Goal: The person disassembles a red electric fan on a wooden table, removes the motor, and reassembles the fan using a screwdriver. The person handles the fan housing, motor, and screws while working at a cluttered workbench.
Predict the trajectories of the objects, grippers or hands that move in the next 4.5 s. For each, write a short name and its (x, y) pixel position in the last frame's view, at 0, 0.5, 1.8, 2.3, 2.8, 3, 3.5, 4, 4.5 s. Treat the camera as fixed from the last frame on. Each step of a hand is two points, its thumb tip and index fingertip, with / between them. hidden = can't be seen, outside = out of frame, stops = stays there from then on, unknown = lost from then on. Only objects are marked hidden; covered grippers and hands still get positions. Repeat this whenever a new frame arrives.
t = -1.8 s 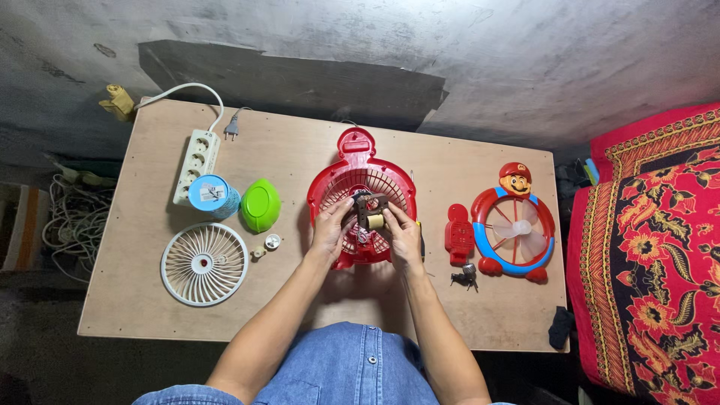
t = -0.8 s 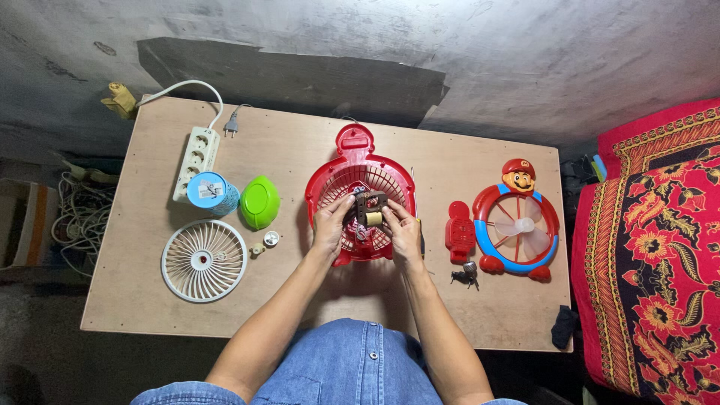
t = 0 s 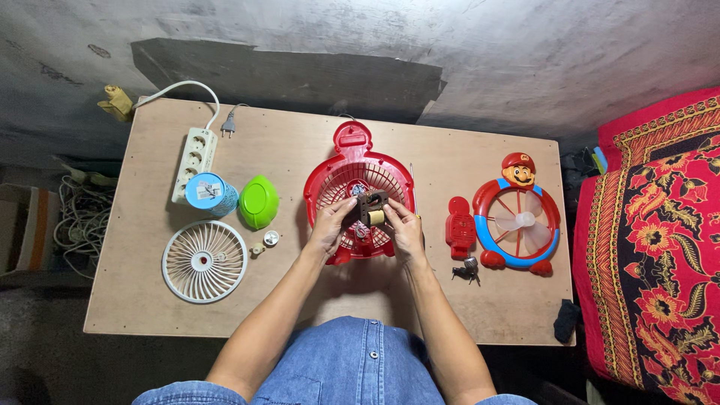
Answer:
fan motor with yellow coil: (372, 209) (371, 215) (371, 211) (378, 210) (395, 217) (398, 220) (395, 213) (384, 211) (377, 209)
metal rotor with shaft: (471, 263) (471, 263) (471, 263) (471, 263) (468, 263) (467, 263) (498, 241) (400, 204) (383, 203)
left hand: (352, 202)/(360, 198) (359, 208)/(361, 199) (356, 200)/(364, 198) (367, 202)/(375, 196) (388, 208)/(391, 201) (391, 208)/(394, 201) (384, 206)/(386, 201) (372, 207)/(376, 198) (371, 206)/(375, 195)
right hand: (387, 208)/(383, 200) (386, 210)/(381, 198) (386, 204)/(380, 198) (394, 207)/(389, 199) (464, 251)/(473, 243) (459, 263)/(467, 254) (483, 240)/(494, 230) (397, 213)/(400, 196) (385, 213)/(385, 198)

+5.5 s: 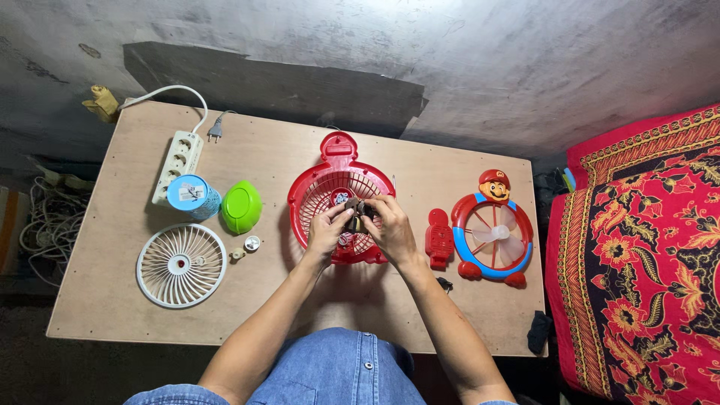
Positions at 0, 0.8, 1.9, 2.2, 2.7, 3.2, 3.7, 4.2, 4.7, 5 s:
fan motor with yellow coil: (357, 216) (358, 216) (356, 217) (361, 216) (361, 217) (362, 216) (368, 221) (380, 230) (380, 234) (380, 227)
metal rotor with shaft: (363, 208) (364, 208) (359, 206) (364, 207) (364, 208) (364, 206) (373, 212) (390, 224) (390, 226) (386, 220)
black motor bracket: (444, 283) (444, 283) (444, 283) (444, 283) (444, 283) (444, 283) (444, 283) (440, 278) (442, 274) (445, 230)
left hand: (350, 211)/(354, 201) (351, 208)/(357, 201) (349, 206)/(354, 199) (349, 205)/(355, 199) (350, 206)/(356, 199) (356, 209)/(357, 197) (358, 209)/(365, 204) (375, 218)/(376, 213) (373, 221)/(377, 218) (368, 216)/(376, 216)
right hand: (364, 217)/(366, 201) (368, 214)/(368, 205) (367, 210)/(365, 200) (374, 208)/(371, 200) (374, 207)/(372, 202) (373, 210)/(371, 202) (381, 217)/(378, 209) (441, 274)/(443, 263) (440, 276)/(443, 270) (439, 235)/(443, 232)

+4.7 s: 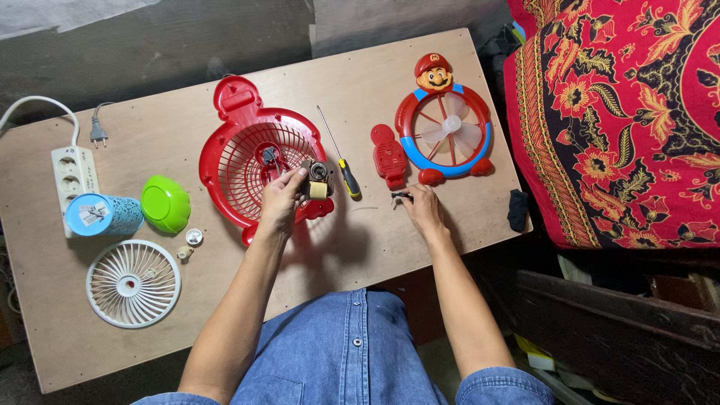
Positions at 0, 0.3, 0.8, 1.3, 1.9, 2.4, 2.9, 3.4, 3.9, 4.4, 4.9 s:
fan motor with yellow coil: (317, 181) (315, 175) (297, 171) (294, 172) (294, 173) (294, 172) (292, 176) (287, 177) (285, 178) (287, 170) (279, 173)
metal rotor with shaft: (318, 171) (313, 165) (294, 161) (290, 161) (289, 163) hidden hidden hidden hidden hidden hidden
black motor bracket: (402, 196) (374, 154) (268, 157) (262, 162) (263, 167) (260, 167) (259, 172) (258, 174) (258, 175) (271, 164) (263, 168)
left hand: (303, 171)/(309, 166) (297, 167)/(307, 164) (281, 171)/(290, 155) (277, 171)/(284, 158) (278, 174)/(285, 163) (278, 172)/(285, 160) (277, 174)/(284, 160) (278, 172)/(285, 160) (271, 167)/(280, 160) (261, 166)/(272, 157) (253, 163)/(266, 156)
right hand: (403, 198)/(404, 191) (375, 160)/(379, 154) (291, 162)/(275, 142) (286, 166)/(272, 149) (286, 169)/(273, 151) (289, 167)/(279, 148) (289, 173)/(277, 156) (281, 177)/(275, 157) (282, 180)/(274, 153) (306, 155)/(297, 145) (299, 158)/(289, 148)

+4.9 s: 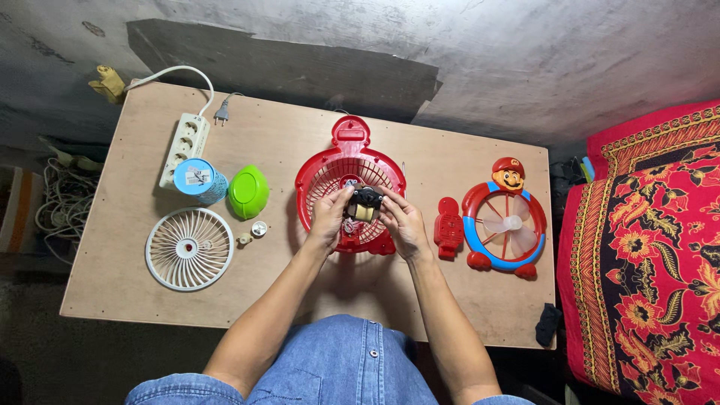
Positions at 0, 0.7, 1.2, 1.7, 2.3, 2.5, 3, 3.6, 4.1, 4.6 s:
fan motor with yellow coil: (364, 205) (363, 202) (362, 203) (366, 206) (366, 205) (362, 199) (330, 180) (333, 182) stops
black motor bracket: (367, 198) (366, 195) (363, 195) (368, 197) (369, 197) (364, 192) (332, 174) (335, 177) stops
left hand: (350, 188)/(360, 187) (347, 188)/(358, 184) (358, 197)/(360, 186) (363, 201)/(361, 189) (363, 200)/(357, 188) (359, 193)/(354, 182) (329, 180)/(326, 167) (332, 184)/(330, 169) stops
right hand: (388, 200)/(380, 188) (386, 197)/(381, 189) (380, 199)/(377, 189) (376, 203)/(379, 190) (401, 224)/(410, 215) (407, 218)/(414, 210) (408, 237)/(415, 221) (402, 237)/(409, 222) stops

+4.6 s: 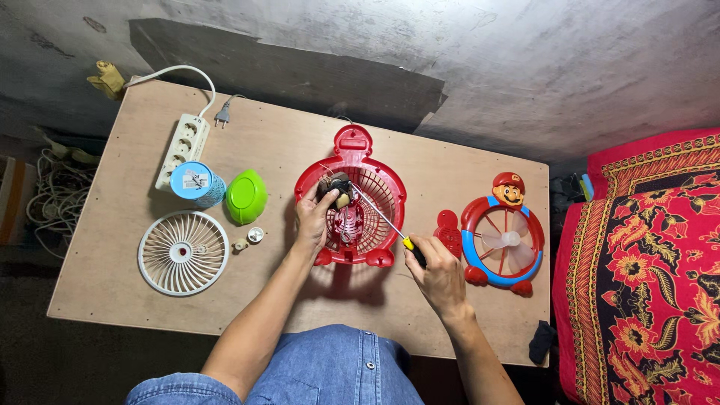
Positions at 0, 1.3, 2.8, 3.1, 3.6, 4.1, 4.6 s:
fan motor with yellow coil: (336, 191) (345, 209) (354, 220) stops
black motor bracket: (339, 185) (347, 201) (357, 214) stops
yellow and black screwdriver: (408, 243) (415, 225) (397, 203) (394, 213) (390, 212) (390, 215) (391, 218)
left hand: (336, 191)/(333, 176) (345, 205)/(345, 195) (353, 212)/(357, 208) (352, 210)/(355, 205) (351, 210)/(353, 203) (349, 210)/(351, 203) (350, 210)/(346, 200)
right hand: (406, 252)/(411, 235) (429, 245)/(432, 229) (387, 211)/(389, 182) (411, 216)/(405, 202) (406, 219)/(395, 199) (407, 227)/(392, 209) (403, 231)/(395, 217)

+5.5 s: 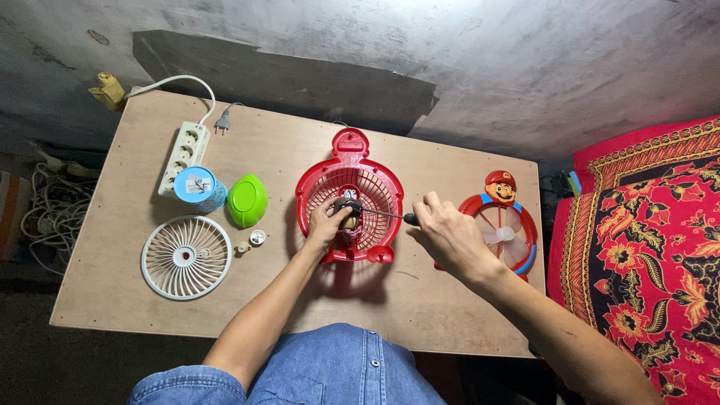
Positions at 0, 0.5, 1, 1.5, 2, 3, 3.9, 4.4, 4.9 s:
yellow and black screwdriver: (407, 218) (414, 222) (408, 221) (409, 225) (411, 223) (415, 227) (407, 229) (451, 189) (436, 194)
right hand: (411, 234)/(420, 211) (423, 234)/(432, 228) (419, 235)/(422, 224) (422, 242)/(423, 230) (429, 240)/(419, 225) (430, 241)/(429, 228) (422, 239)/(412, 230) (459, 209)/(462, 190) (443, 209)/(446, 190)

